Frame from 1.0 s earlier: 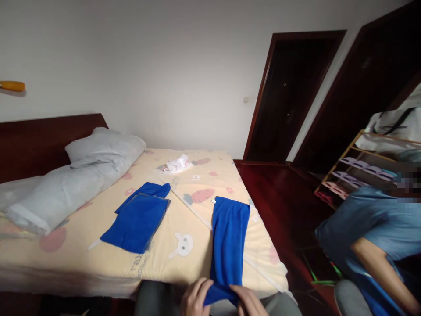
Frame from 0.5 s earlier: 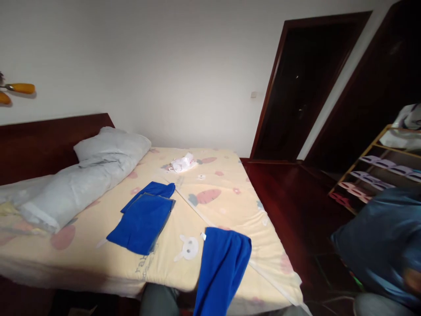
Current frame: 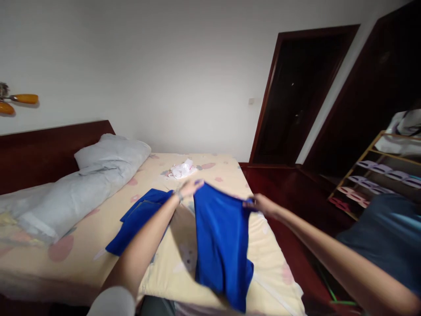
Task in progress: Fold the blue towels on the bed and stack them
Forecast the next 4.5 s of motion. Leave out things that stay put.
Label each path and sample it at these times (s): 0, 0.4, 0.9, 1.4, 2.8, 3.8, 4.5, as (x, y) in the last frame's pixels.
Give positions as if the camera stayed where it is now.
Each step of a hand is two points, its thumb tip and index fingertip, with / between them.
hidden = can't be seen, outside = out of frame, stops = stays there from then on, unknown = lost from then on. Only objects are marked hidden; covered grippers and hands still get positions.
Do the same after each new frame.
blue towel: (222, 241) (227, 154) (220, 231) (220, 244) stops
left hand: (204, 173)/(202, 173) (198, 130)/(200, 136) (201, 256)/(206, 253) (196, 284)/(199, 283) (192, 274)/(194, 278) (193, 278)/(195, 272) (190, 291)/(199, 280)
right hand: (243, 184)/(248, 188) (259, 140)/(259, 139) unknown

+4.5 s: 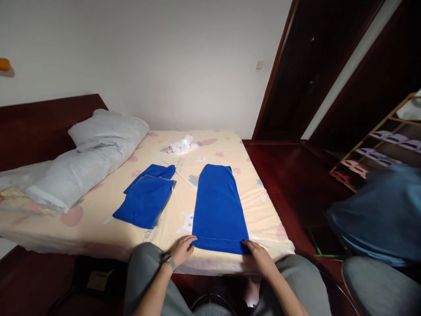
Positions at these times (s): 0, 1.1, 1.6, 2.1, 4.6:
left hand: (191, 246)/(199, 238) (193, 235)/(195, 237) (194, 239)/(193, 242) (192, 237)/(192, 234) (192, 235)/(192, 229)
right hand: (251, 257)/(242, 242) (249, 238)/(247, 241) (246, 244)/(245, 239) unknown

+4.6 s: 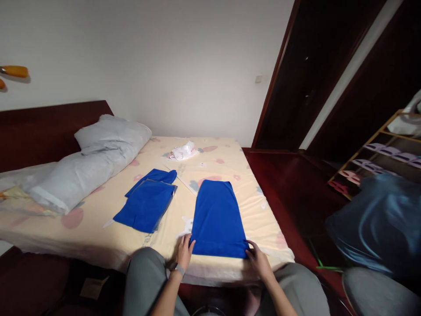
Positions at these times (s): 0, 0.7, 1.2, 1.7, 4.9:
left hand: (192, 240)/(192, 235) (190, 244)/(191, 246) (189, 243)/(190, 241) (185, 246)/(194, 240) (193, 237)/(193, 242)

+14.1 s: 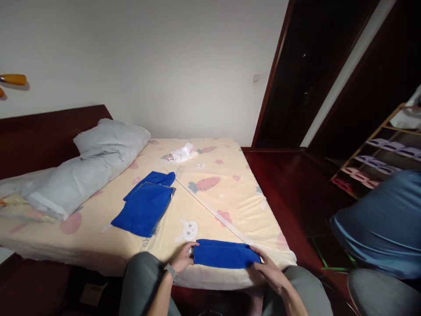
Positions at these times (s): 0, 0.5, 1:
left hand: (196, 262)/(198, 244) (198, 243)/(197, 247) (193, 243)/(189, 245)
right hand: (254, 262)/(249, 248) (251, 245)/(253, 255) (249, 250)/(252, 256)

